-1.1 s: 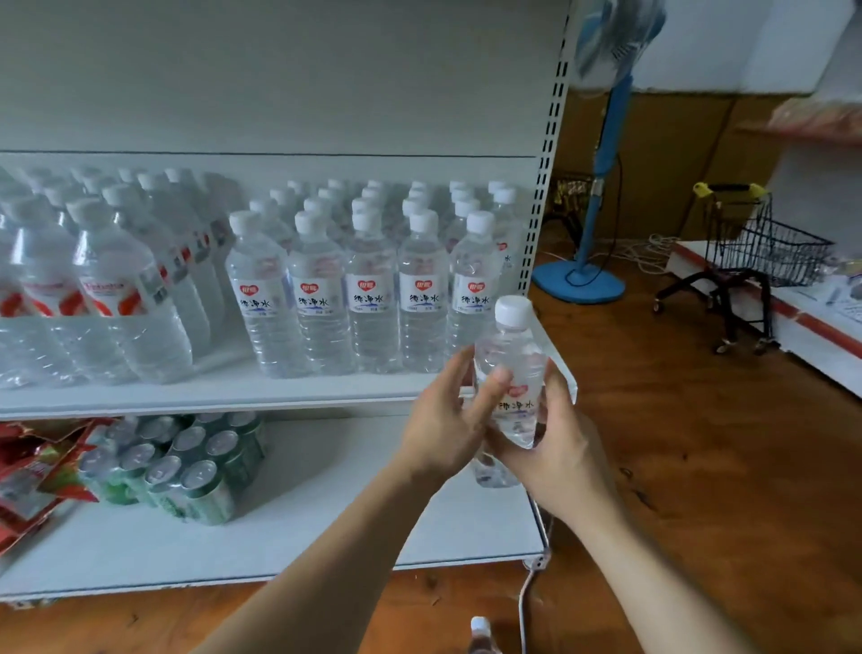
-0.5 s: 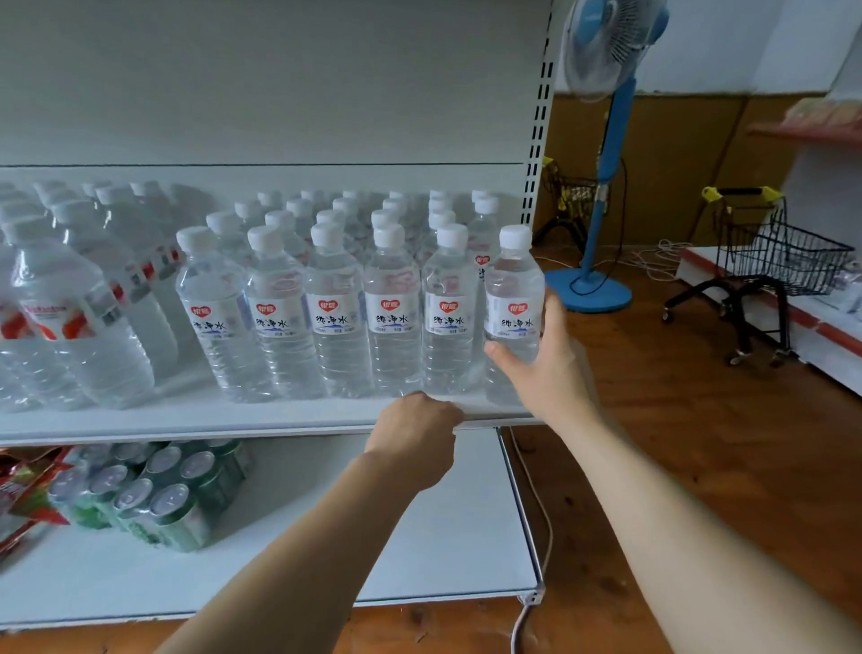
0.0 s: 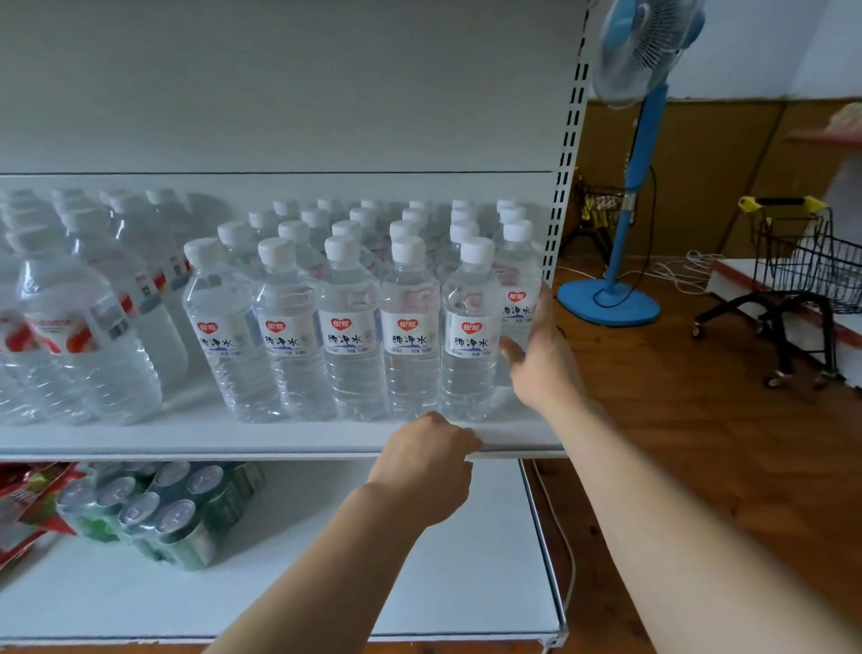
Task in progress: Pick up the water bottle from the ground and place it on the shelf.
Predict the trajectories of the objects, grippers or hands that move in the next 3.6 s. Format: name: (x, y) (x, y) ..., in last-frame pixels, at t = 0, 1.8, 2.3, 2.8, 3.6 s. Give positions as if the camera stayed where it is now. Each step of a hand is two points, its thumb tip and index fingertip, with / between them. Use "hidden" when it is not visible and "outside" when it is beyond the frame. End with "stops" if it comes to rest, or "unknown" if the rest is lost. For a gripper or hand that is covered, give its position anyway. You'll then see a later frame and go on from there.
clear water bottle with white cap and red heart label: hidden outside outside (550, 454) (525, 334)
left hand: (469, 448)/(485, 428) outside (480, 653)/(454, 602) (500, 407)/(503, 381) (487, 412)/(453, 362)

